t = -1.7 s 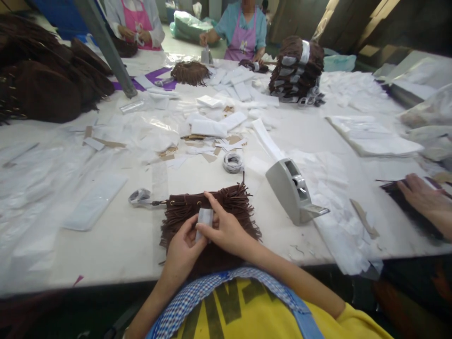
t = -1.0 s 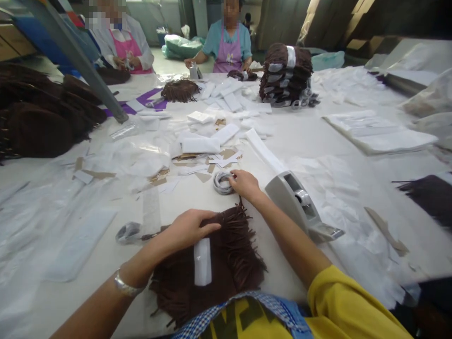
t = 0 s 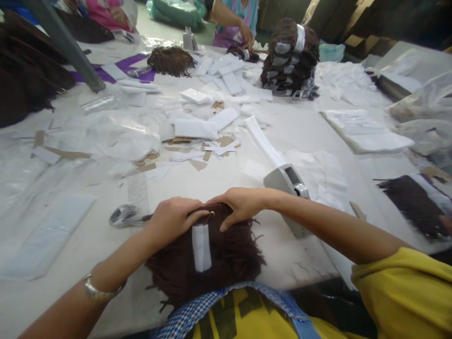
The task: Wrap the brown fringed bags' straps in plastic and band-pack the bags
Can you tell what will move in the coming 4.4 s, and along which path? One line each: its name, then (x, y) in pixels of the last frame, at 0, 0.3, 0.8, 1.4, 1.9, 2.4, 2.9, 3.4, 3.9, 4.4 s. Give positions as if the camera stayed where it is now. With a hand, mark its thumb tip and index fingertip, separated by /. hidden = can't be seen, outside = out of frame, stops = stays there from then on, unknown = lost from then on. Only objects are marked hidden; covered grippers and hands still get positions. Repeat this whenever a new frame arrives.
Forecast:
brown fringed bag: (205, 252) (208, 246) (208, 253) (207, 248) (212, 254) (215, 258) (207, 240) (219, 224) (209, 244) (205, 250)
left hand: (206, 215)/(204, 213) (204, 207)/(205, 197) (182, 301)/(196, 286) (162, 284)/(167, 261) (217, 287)/(220, 267) (199, 268)/(190, 247) (172, 265)/(155, 252) (180, 229)/(169, 222) (161, 277)/(157, 264) (162, 282)/(157, 279)
right hand: (224, 234)/(206, 212) (219, 220)/(208, 205) (254, 290)/(247, 274) (257, 259)/(251, 238) (259, 263)/(253, 234) (256, 272)/(255, 248) (247, 267)/(245, 247) (247, 261)/(244, 245) (256, 252)/(255, 236) (252, 258)/(251, 251)

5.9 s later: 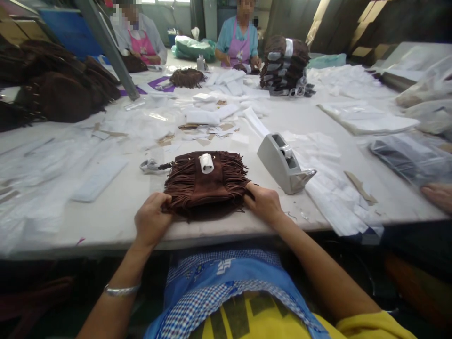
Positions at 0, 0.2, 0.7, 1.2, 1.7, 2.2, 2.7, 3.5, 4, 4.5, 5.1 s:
flat white rectangular pad: hidden hidden hidden hidden hidden hidden hidden hidden hidden (226, 94) (189, 245)
left hand: (171, 205)/(171, 203) (175, 206)/(174, 199) (176, 201)/(164, 190) (167, 212)/(169, 204) (200, 202)/(205, 192) (192, 231)/(210, 214) (219, 214)/(224, 194) (210, 213)/(225, 201) unknown
right hand: (245, 194)/(245, 194) (246, 196)/(246, 194) (245, 197)/(247, 196) (247, 198)/(248, 199) (222, 202)/(216, 192) (233, 210)/(219, 209) (218, 217)/(207, 207) (271, 123)/(268, 125) (227, 114)/(219, 105) (233, 96)/(233, 92) (221, 248)/(204, 241)

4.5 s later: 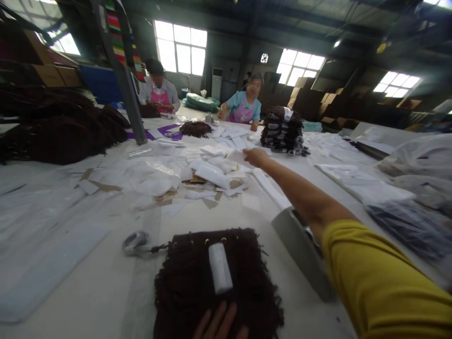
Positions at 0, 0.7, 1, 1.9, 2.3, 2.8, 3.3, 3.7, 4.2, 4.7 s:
brown fringed bag: hidden (219, 298) (226, 316) (216, 303) (214, 301) (217, 300) (219, 298) (207, 310) (207, 305) (211, 301)
flat white rectangular pad: (238, 156) outside outside outside stops
long white wrapping strip: hidden hidden hidden hidden hidden hidden (323, 205) (239, 326) (240, 323) (222, 304)
right hand: (245, 159)/(245, 155) outside outside outside/(318, 338) (362, 261)/(361, 254) (339, 241)/(339, 232) (328, 201)/(322, 181) outside/(221, 277) (233, 283)/(219, 278) (207, 241)/(208, 237)

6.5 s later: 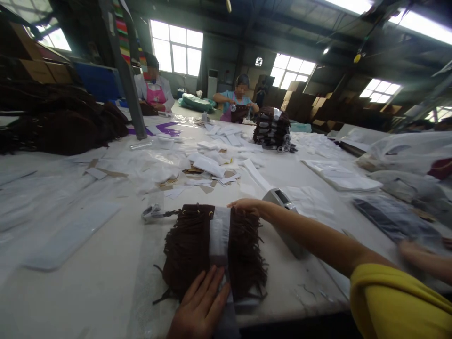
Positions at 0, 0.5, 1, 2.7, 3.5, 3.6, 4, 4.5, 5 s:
brown fringed bag: (214, 254) (214, 253) (209, 243) (208, 216) (210, 230) (210, 233) (207, 240) stops
flat white rectangular pad: (244, 302) (244, 302) (238, 268) (224, 226) (235, 252) (239, 259) (240, 262) (242, 265) (244, 268)
long white wrapping strip: (220, 240) (211, 236) (206, 225) (211, 204) (215, 221) (217, 225) (219, 235) (215, 239) (212, 240)
left hand: (217, 304)/(229, 285) (209, 308)/(224, 286) (191, 293)/(217, 261) (217, 237)/(217, 217) (220, 262)/(229, 244) (222, 269)/(231, 252) (222, 280)/(231, 264) (221, 284)/(231, 272) (217, 291)/(231, 273)

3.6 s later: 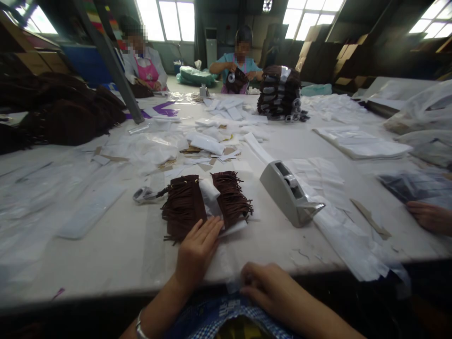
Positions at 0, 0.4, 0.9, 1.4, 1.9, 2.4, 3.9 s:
brown fringed bag: (203, 206) (200, 213) (199, 212) (200, 213) (199, 214) (201, 215) (209, 216)
flat white rectangular pad: (232, 228) (233, 230) (234, 233) (235, 236) hidden hidden (237, 240)
long white wrapping strip: (210, 199) (212, 207) (208, 211) (207, 212) (207, 210) (207, 212) (212, 215)
left hand: (216, 237)/(224, 222) (215, 245)/(223, 232) (213, 248)/(223, 238) (209, 254)/(223, 239) (212, 254)/(223, 242) stops
right hand: (242, 283)/(243, 285) (224, 205)/(213, 198) (208, 205)/(200, 194) (205, 201)/(196, 192) (220, 204)/(211, 198) (223, 212)/(207, 211) (237, 293)/(228, 290)

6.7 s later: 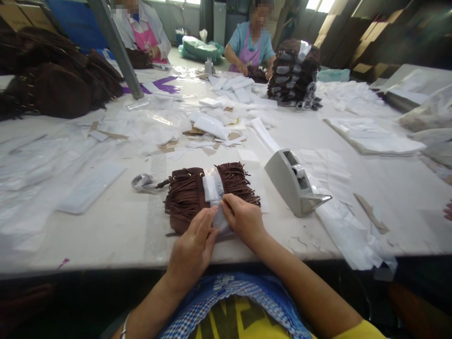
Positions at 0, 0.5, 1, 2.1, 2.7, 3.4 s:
piece of clear tape: hidden hidden hidden (329, 214) (225, 214) (217, 202)
left hand: (215, 231)/(215, 209) (221, 224)/(221, 221) (219, 224)/(223, 215) (205, 228)/(221, 217) (215, 223)/(223, 215) (210, 222)/(223, 217)
right hand: (223, 203)/(224, 205) (221, 201)/(222, 202) (291, 182)/(291, 172) (335, 207)/(327, 209) (232, 215)/(232, 216) (216, 201)/(217, 191)

